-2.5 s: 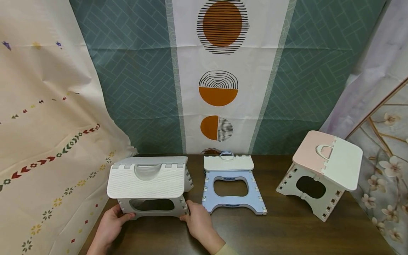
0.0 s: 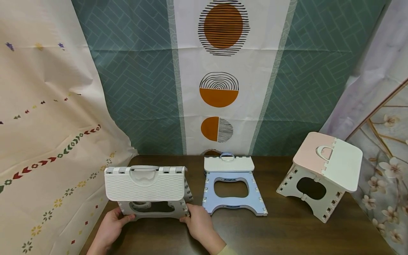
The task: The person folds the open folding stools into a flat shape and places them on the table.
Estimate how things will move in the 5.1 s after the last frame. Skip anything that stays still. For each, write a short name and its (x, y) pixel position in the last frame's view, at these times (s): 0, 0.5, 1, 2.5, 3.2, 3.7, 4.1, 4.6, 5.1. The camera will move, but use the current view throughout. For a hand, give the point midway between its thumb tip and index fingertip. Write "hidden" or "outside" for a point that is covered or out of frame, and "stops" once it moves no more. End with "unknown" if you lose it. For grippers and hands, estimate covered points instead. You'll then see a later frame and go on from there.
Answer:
grey and white folding stool: (149, 191) (148, 191) (147, 191) (147, 193) (147, 195) (151, 189) (156, 184) (157, 180) (161, 183)
left hand: (133, 212) (133, 212) (133, 212) (129, 206) (130, 207) (130, 206) (132, 203) (132, 200) (131, 197)
right hand: (179, 219) (180, 220) (179, 218) (184, 210) (180, 218) (182, 216) (184, 213) (183, 205) (180, 204)

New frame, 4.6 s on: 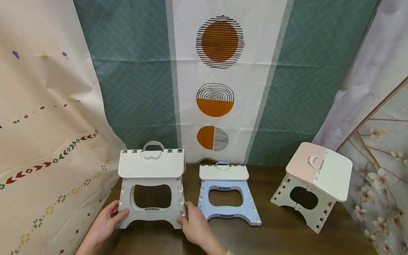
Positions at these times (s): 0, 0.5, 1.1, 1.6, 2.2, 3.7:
grey and white folding stool: (152, 186) (156, 190) stops
right hand: (177, 212) (174, 212) (174, 212) (173, 212) (174, 215) (201, 199)

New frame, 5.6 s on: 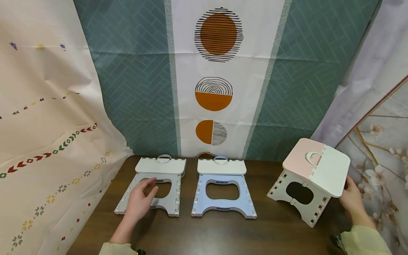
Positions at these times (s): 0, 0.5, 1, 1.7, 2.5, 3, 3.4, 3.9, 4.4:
left hand: (155, 183) (156, 183) (163, 184) (198, 190) (236, 206) (257, 206) (266, 204) (278, 204) (281, 207)

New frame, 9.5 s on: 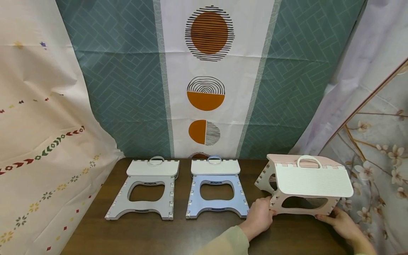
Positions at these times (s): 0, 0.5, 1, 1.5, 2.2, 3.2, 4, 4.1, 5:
pink and white folding stool: (305, 184) (305, 183) (306, 184) (306, 185) (307, 186) (313, 191) stops

